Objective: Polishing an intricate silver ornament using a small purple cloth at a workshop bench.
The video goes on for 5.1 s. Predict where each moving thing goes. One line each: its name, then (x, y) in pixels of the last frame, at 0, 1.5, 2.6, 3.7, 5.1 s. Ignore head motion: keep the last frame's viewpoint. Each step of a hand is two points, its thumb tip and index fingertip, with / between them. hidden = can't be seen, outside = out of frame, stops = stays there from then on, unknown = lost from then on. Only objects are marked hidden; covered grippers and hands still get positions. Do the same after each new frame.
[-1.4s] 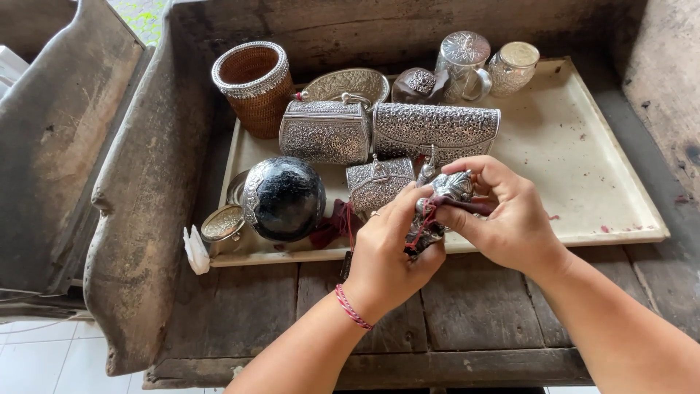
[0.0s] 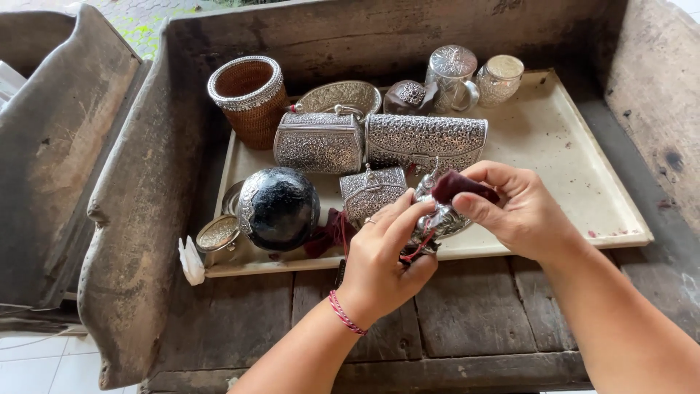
silver Ganesha figurine: (437, 213) (428, 219) (423, 224) (416, 221) (413, 243)
small purple polishing cloth: (459, 188) (462, 206) (449, 211) (444, 220) (443, 247)
left hand: (426, 249)/(431, 205) (431, 249)/(419, 195) (422, 231)/(411, 196) (421, 220)/(411, 204) (428, 256)/(402, 231)
right hand: (459, 198)/(451, 188) (452, 214)/(447, 175) (442, 234)/(433, 176) (430, 252)/(422, 177) (452, 231)/(437, 204)

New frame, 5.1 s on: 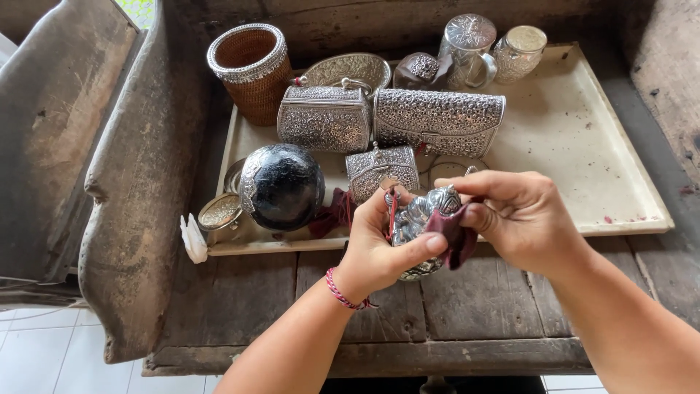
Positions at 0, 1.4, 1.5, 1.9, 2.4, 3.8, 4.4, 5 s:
silver Ganesha figurine: (422, 228) (429, 253) (433, 253) (421, 237) (431, 238) (426, 229) (428, 216) (405, 219)
small purple polishing cloth: (454, 232) (462, 225) (454, 207) (452, 187) (483, 156) (456, 187) (459, 184) (438, 209)
left hand: (438, 242)/(411, 215) (441, 261)/(428, 235) (449, 261)/(428, 241) (415, 229)/(410, 212) (437, 243)/(418, 226) (434, 246)/(415, 211) (429, 214)/(423, 173) (371, 196)/(401, 174)
right hand: (464, 216)/(448, 187) (475, 235)/(452, 214) (472, 217)/(457, 211) (468, 197)/(454, 164) (493, 152)/(485, 158) (450, 200)/(453, 181) (457, 174)/(464, 179) (453, 220)/(454, 202)

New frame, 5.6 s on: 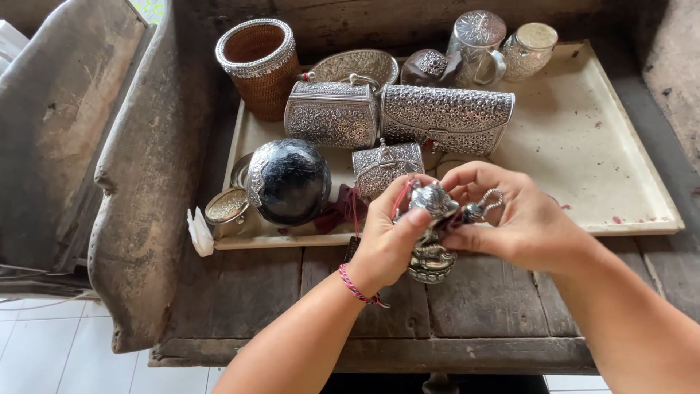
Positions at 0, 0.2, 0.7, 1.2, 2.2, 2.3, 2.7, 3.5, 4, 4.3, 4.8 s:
small purple polishing cloth: (453, 221) (453, 220) (445, 211) (444, 217) (444, 217) (442, 225) (436, 201) (442, 214) (446, 223) (451, 236) (460, 222)
left hand: (426, 210)/(436, 189) (423, 205)/(431, 191) (412, 192)/(421, 184) (414, 193)/(430, 189) (423, 201)/(430, 213) (418, 201)/(430, 208) (408, 195)/(427, 208) (406, 206)/(426, 200) (408, 209)/(426, 201) (456, 241)/(427, 196) (441, 217)/(427, 206)
right hand: (445, 242)/(439, 192) (450, 237)/(437, 187) (445, 221)/(446, 173) (451, 218)/(444, 177) (452, 223)/(439, 181) (446, 231)/(436, 176) (449, 208)/(436, 171) (446, 218)/(437, 176) (452, 221)/(437, 178) (457, 220)/(444, 188) (461, 261)/(438, 195)

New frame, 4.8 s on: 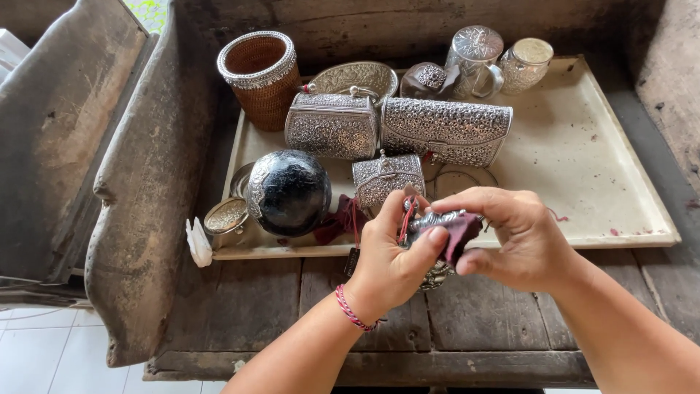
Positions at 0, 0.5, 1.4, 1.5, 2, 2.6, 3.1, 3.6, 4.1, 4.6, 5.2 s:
silver Ganesha figurine: (432, 239) (429, 249) (437, 244) (435, 243) (440, 242) (443, 248) (436, 245) (415, 230) (418, 231) (413, 230) (405, 230)
small purple polishing cloth: (460, 234) (453, 213) (451, 218) (454, 213) (462, 198) (450, 224) (455, 214) (445, 198) (493, 162) (448, 192) (464, 187)
left hand: (442, 229)/(427, 217) (438, 217)/(429, 221) (432, 212)/(426, 222) (426, 208)/(423, 223) (432, 206)/(417, 229) (436, 211)/(430, 231) (423, 201)/(418, 229) (383, 187)/(391, 220) (381, 189)/(400, 216) (366, 180)/(403, 198) (351, 181)/(423, 185)
right hand: (462, 273)/(438, 207) (463, 214)/(438, 193) (462, 218)/(451, 203) (460, 225)/(451, 198) (469, 194)/(455, 199) (452, 217)/(449, 227) (461, 220)/(452, 216) (453, 200)/(460, 173) (507, 159)/(493, 164) (436, 204)/(429, 204) (461, 208)/(456, 172)

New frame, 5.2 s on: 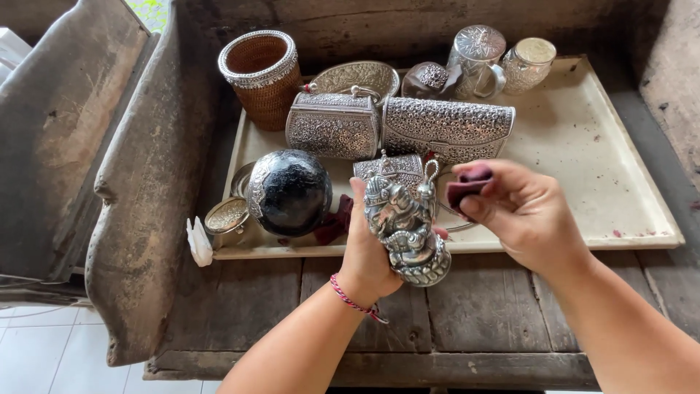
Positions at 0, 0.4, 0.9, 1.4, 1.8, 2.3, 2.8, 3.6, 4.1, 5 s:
silver Ganesha figurine: (407, 230) (412, 235) (430, 246) (430, 245) (431, 245) (432, 243) (427, 242) (400, 208) (411, 206) (413, 200)
small purple polishing cloth: (467, 187) (440, 229) (452, 242) (441, 238) (445, 223) (436, 231) (445, 231) (429, 233) (422, 239) (432, 213)
left hand: (353, 181)/(425, 185) (366, 192)/(402, 211) (403, 195)/(424, 220) (403, 190)/(428, 222) (400, 196)/(422, 223) (397, 194)/(421, 219) (394, 189)/(417, 218) (347, 177)/(400, 166) (374, 190)/(392, 180) (389, 186)/(393, 186)
right hand: (464, 208)/(459, 172) (442, 239)/(453, 224) (440, 259)/(423, 218) (433, 248)/(430, 215) (437, 229)/(439, 214) (421, 240)/(429, 213) (436, 246)/(435, 216) (445, 232)/(440, 218) (426, 234)/(442, 204) (429, 222)/(435, 184)

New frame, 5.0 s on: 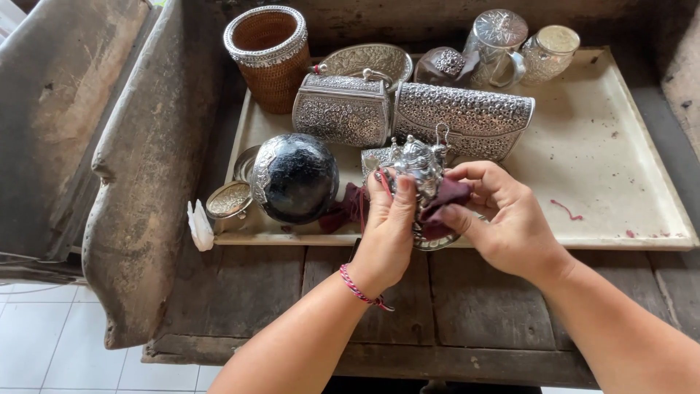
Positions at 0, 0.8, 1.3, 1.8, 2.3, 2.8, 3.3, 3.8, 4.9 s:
silver Ganesha figurine: (423, 192) (417, 189) (399, 181) (428, 190) (426, 199) (418, 206) (417, 222) (423, 218) (438, 222)
small purple polishing cloth: (443, 206) (478, 191) (436, 196) (445, 238) (456, 246) (462, 224) (456, 229) (454, 244) (474, 215)
left hand: (400, 176)/(403, 176) (386, 168)/(410, 160) (365, 167)/(391, 151) (404, 187)/(411, 165) (390, 179)/(415, 167) (384, 167)/(455, 177) (385, 180)/(427, 191) (400, 172)/(452, 178) (404, 185)/(430, 190)
right hand: (440, 215)/(447, 175) (472, 201)/(467, 186) (458, 214)/(446, 193) (424, 253)/(432, 200) (435, 269)/(421, 218) (452, 236)/(440, 227) (439, 230)/(427, 211) (441, 269)/(429, 232) (456, 216)/(444, 208)

